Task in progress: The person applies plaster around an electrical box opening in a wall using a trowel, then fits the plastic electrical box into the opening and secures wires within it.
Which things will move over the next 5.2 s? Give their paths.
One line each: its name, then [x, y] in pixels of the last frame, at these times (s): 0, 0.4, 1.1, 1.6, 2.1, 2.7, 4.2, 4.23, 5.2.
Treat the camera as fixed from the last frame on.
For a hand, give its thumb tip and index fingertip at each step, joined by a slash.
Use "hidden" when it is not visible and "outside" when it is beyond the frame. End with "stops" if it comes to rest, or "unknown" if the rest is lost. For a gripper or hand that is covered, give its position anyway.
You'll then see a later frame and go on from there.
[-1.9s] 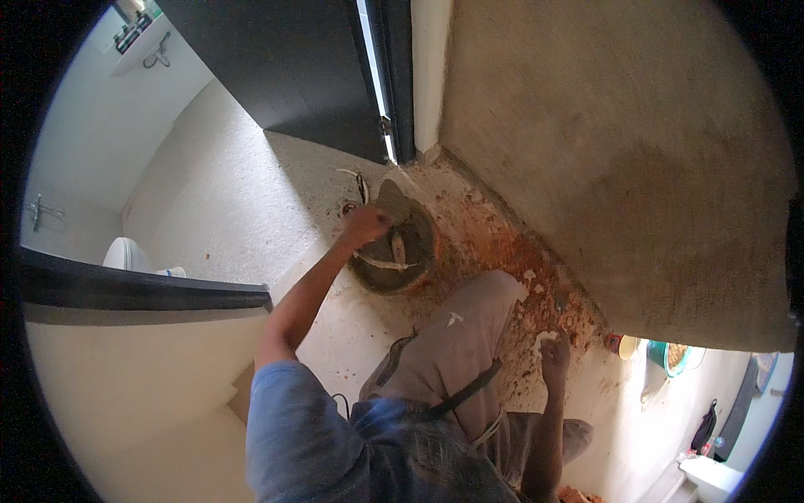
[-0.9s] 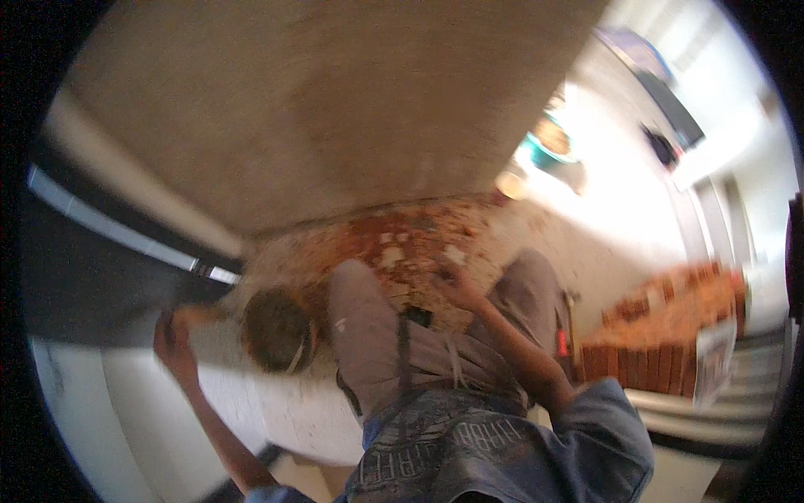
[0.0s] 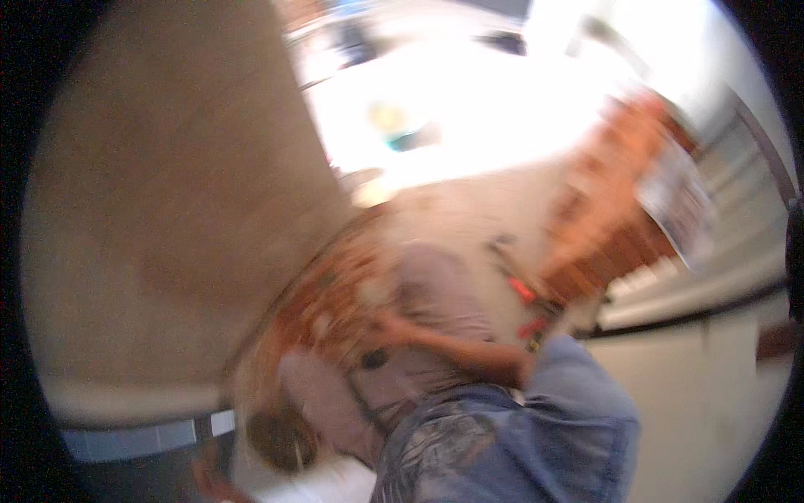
wooden-handled trowel: [207, 455] [229, 443] [211, 441] [187, 435] [201, 408] [238, 353] [418, 219] [420, 217] [388, 191]
red and white paper cup: [371, 197] [371, 197] [371, 197] [371, 197] [371, 197] [396, 190] [430, 234] stops
left hand: [232, 440]/[221, 438] [225, 449]/[217, 450] [211, 440]/[203, 442] [201, 436]/[200, 436] [214, 405]/[204, 403] [265, 343]/[254, 340] [430, 230]/[420, 228] [430, 230]/[421, 228] [402, 199]/[393, 199]
right hand: [367, 341]/[364, 327] [419, 299]/[421, 281] [377, 326]/[372, 311] [402, 282]/[399, 270] [406, 278]/[404, 267] [406, 188]/[411, 191] [463, 280]/[459, 274] [462, 278]/[458, 272] [420, 223]/[419, 203]

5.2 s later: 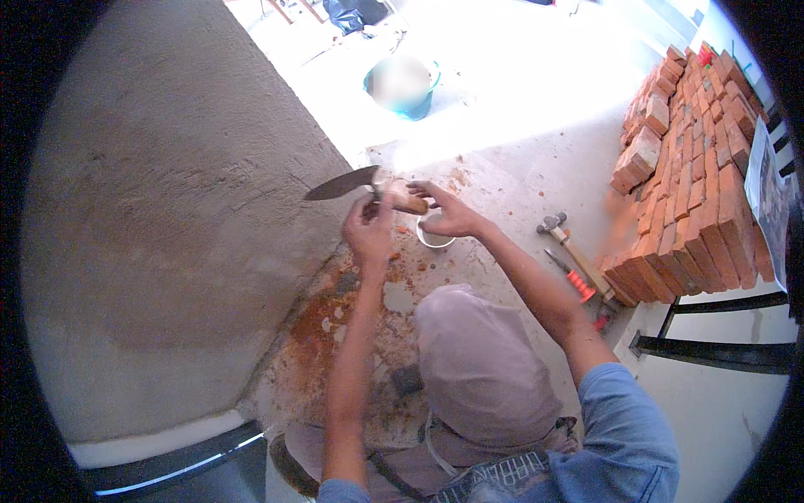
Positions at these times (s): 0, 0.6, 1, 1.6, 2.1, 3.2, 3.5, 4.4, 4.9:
wooden-handled trowel: [368, 186] [415, 200] [423, 193] [419, 185] [161, 99] hidden hidden hidden hidden
left hand: [388, 194]/[378, 196] [326, 441]/[297, 430] [339, 447]/[319, 439] [359, 456]/[346, 446] [315, 435]/[309, 424] [357, 416]/[335, 410] [343, 406]/[310, 404] [335, 404]/[305, 406] [343, 386]/[314, 387]
right hand: [419, 220]/[415, 193] [428, 225]/[431, 221] [435, 211]/[442, 209] [435, 206]/[435, 195] [178, 98]/[204, 52] unknown

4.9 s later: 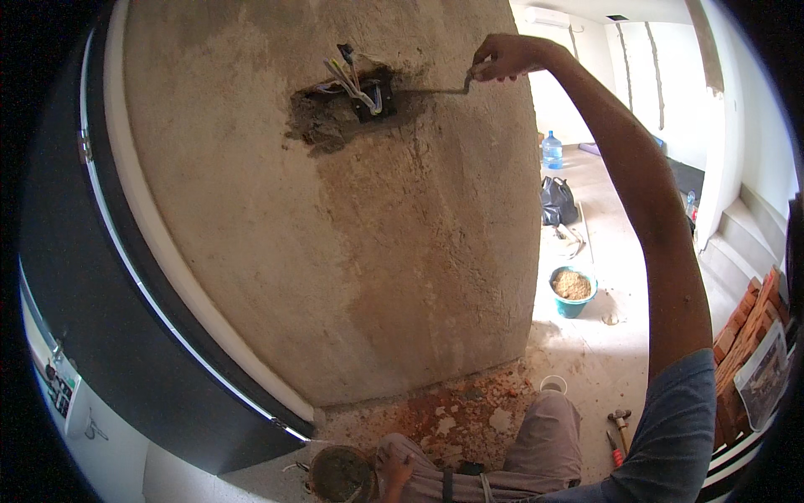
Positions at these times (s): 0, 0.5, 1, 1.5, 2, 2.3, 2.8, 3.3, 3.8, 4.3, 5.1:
wooden-handled trowel: [455, 88] [477, 122] [354, 124] [379, 201] [354, 158] [401, 136] [338, 177] [387, 166] [347, 159] [365, 163] [436, 157]
left hand: [414, 454]/[388, 443] [408, 457]/[385, 445] [414, 454]/[392, 445] [405, 454]/[387, 445] [409, 451]/[393, 445] [408, 451]/[389, 442] [416, 449]/[399, 440] [419, 448]/[401, 440] [394, 452]/[373, 443] [406, 451]/[385, 442] [333, 208]/[322, 203]
right hand: [473, 74]/[480, 72] [504, 114]/[501, 101] [385, 137]/[395, 152] [405, 215]/[416, 198] [377, 162]/[391, 170] [436, 145]/[443, 130] [394, 183]/[388, 186] [402, 205]/[418, 199] [361, 195]/[376, 188] [387, 195]/[398, 183] [450, 188]/[463, 174]

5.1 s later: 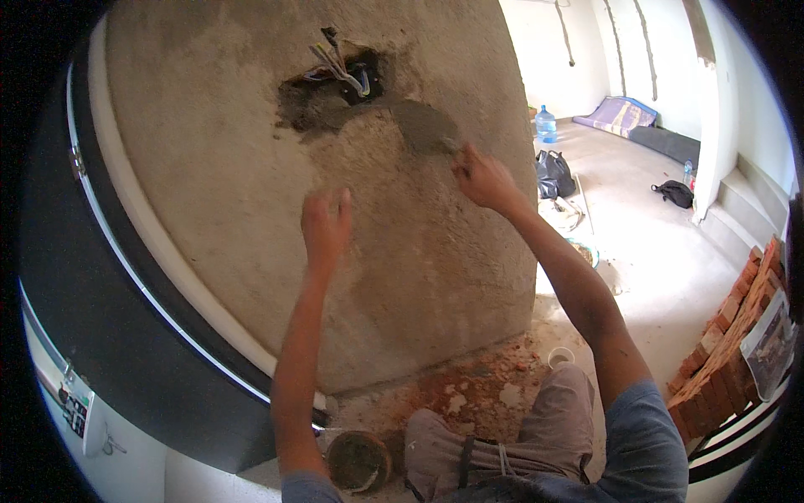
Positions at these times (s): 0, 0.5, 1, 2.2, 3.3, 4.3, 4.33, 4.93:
wooden-handled trowel: [440, 138] [558, 117] [459, 120] [422, 105] [531, 256] [507, 366] [507, 370] [511, 354]
left hand: [345, 195]/[333, 191] [372, 100]/[359, 72] [371, 105]/[357, 72] [373, 104]/[360, 72] [370, 102]/[355, 71] [407, 157]/[384, 125] [415, 165]/[394, 132] [466, 423]/[458, 406]
right hand: [456, 167]/[468, 153] [529, 146]/[533, 137] [426, 116]/[432, 94] [392, 103]/[393, 73] [504, 252]/[517, 242] [501, 395]/[509, 372] [502, 395]/[510, 373] [519, 377]/[526, 361]

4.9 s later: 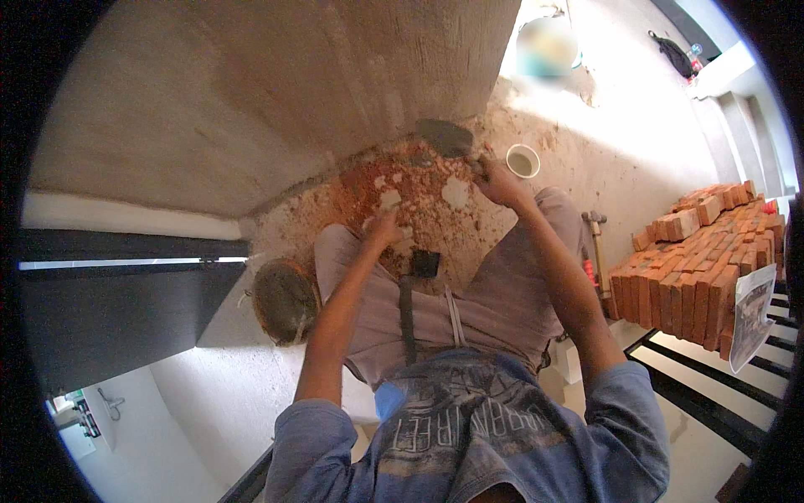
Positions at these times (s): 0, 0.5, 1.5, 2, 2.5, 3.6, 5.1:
wooden-handled trowel: [459, 147] [453, 204] [453, 204] [453, 204] [453, 204] [459, 194] [279, 296]
black plastic electrical box: [425, 263] [430, 232] [336, 158] hidden hidden [424, 279] [218, 394]
left hand: [401, 227]/[390, 205] [417, 231]/[408, 218] [308, 123]/[321, 117] unknown
right hand: [467, 176]/[476, 156] [488, 171]/[497, 158] [377, 125]/[364, 119] unknown

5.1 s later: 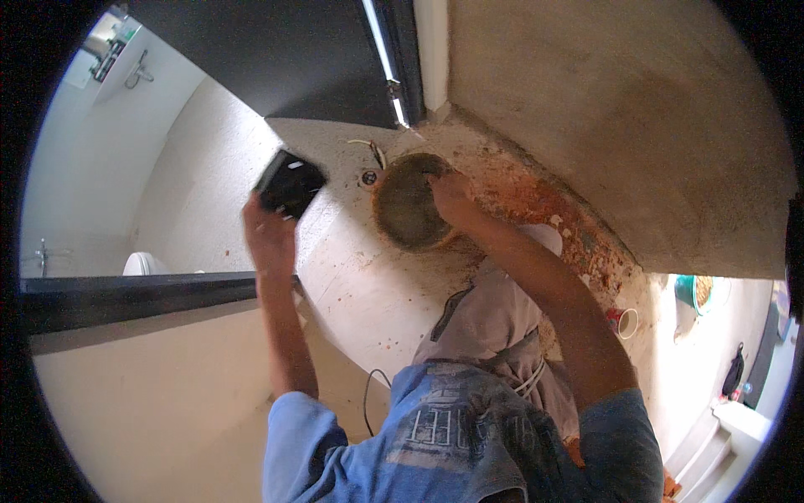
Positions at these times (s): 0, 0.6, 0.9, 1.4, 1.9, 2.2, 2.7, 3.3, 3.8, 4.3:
wooden-handled trowel: [425, 184] [433, 188] [436, 188] [429, 209] [392, 217] [366, 201] [366, 212] [375, 225] [364, 202] [375, 212]
black plastic electrical box: [289, 185] [98, 281] [106, 305] [110, 319] [113, 320] [116, 321] [119, 315] [121, 304] stops
left hand: [253, 199]/[261, 180] [111, 283]/[86, 286] [116, 302]/[89, 302] [120, 318]/[94, 326] [128, 318]/[98, 324] [128, 326]/[101, 328] [133, 317]/[100, 319] [136, 311]/[102, 310] [137, 312]/[105, 313] [140, 305]/[107, 306]
right hand: [452, 196]/[436, 174] [461, 196]/[438, 173] [454, 208]/[445, 185] [440, 223]/[450, 218] [412, 217]/[421, 230] [397, 210]/[405, 202] [414, 222]/[391, 205] [400, 225]/[405, 215] [408, 211]/[403, 190] [416, 214]/[410, 202]

